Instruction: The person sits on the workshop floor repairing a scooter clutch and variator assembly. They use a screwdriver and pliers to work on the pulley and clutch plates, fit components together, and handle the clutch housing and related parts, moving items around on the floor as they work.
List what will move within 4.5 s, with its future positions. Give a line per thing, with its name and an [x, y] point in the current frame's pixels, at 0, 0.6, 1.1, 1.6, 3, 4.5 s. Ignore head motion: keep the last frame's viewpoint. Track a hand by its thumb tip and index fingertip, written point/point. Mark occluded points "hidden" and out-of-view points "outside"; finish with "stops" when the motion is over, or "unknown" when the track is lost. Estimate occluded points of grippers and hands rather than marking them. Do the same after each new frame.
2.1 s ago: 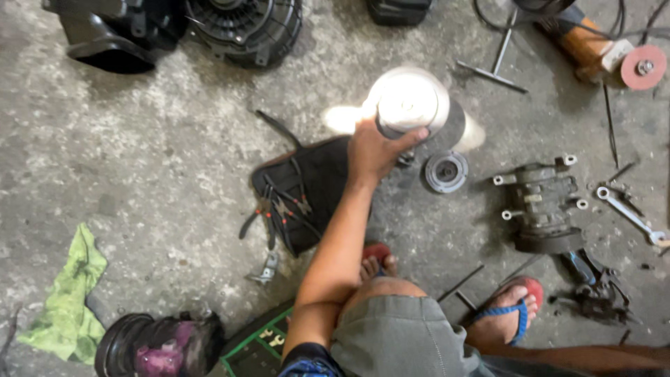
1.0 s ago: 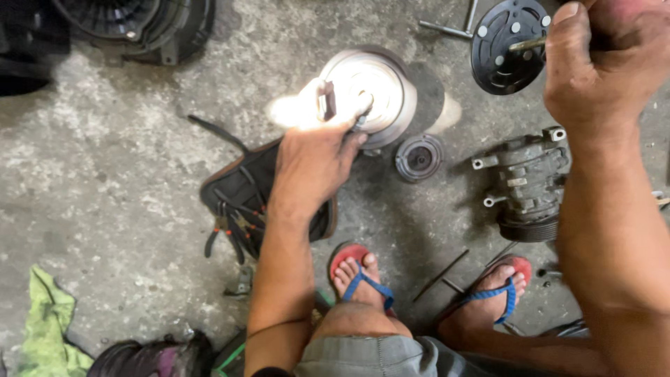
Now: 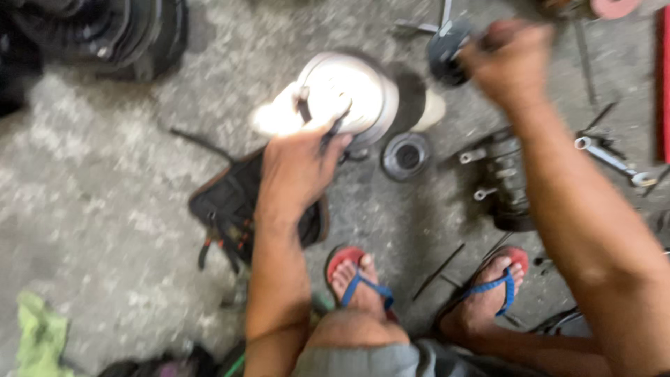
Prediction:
round clutch hub plate: [452, 55] [495, 165] [493, 168] [490, 182] [488, 196] [478, 196]
left hand: [350, 136]/[341, 113] [493, 224]/[472, 127] [502, 227]/[473, 144] [500, 226]/[501, 186] [499, 242]/[499, 203] [488, 232]/[484, 195]
right hand: [476, 44]/[492, 57] [508, 137]/[484, 131] [443, 154]/[452, 131] [469, 154]/[453, 138] [486, 167]/[470, 150] [492, 190]/[487, 161]

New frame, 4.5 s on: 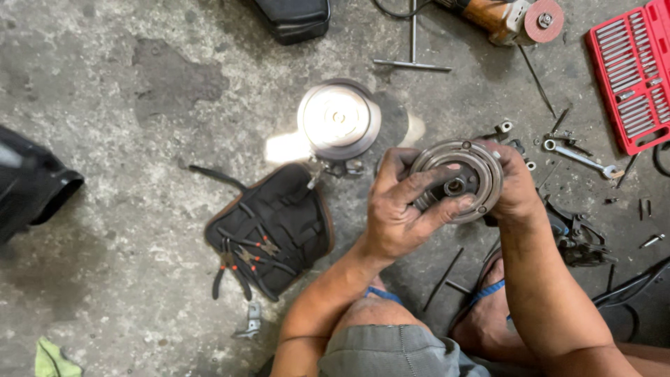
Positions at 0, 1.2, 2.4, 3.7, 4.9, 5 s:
compressor with round metal pulley: [340, 121] [340, 121] [338, 120] [347, 134] [356, 146] [358, 145]
round clutch hub plate: [456, 182] [477, 80] [462, 103] [406, 116] [404, 126] [405, 124]
left hand: [465, 202]/[454, 168] [356, 130]/[340, 109] [357, 141]/[349, 125] [322, 130]/[299, 118] [317, 145]/[311, 122] [318, 144]/[314, 123]
right hand: [471, 182]/[463, 160] [520, 80]/[487, 75] [499, 100]/[472, 106] [423, 117]/[419, 126] [418, 130]/[415, 131] [419, 128]/[417, 128]

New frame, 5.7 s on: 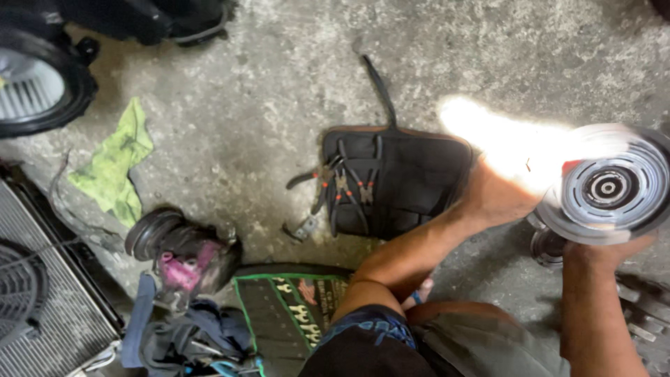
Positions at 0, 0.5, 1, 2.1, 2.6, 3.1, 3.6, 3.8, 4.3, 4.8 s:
compressor with round metal pulley: [605, 186] [384, 116] [215, 159] [218, 139] stops
round clutch hub plate: [625, 189] [635, 172] [637, 178] [509, 197] [509, 197] [509, 197] [509, 197] [509, 197] [509, 197] hidden
long metal bolt: hidden hidden hidden [512, 223] [598, 267] outside outside stops
left hand: [559, 165]/[562, 150] [311, 145]/[326, 137] [167, 194]/[186, 179] [218, 191]/[208, 195] [472, 281]/[487, 278] [637, 139]/[643, 136] outside outside outside outside
right hand: [634, 184]/[626, 172] [652, 165]/[623, 168] [654, 167]/[637, 167] [518, 200]/[516, 197] [541, 344]/[538, 328] outside outside/[668, 326] outside/[659, 336] [661, 360]/[648, 324] outside

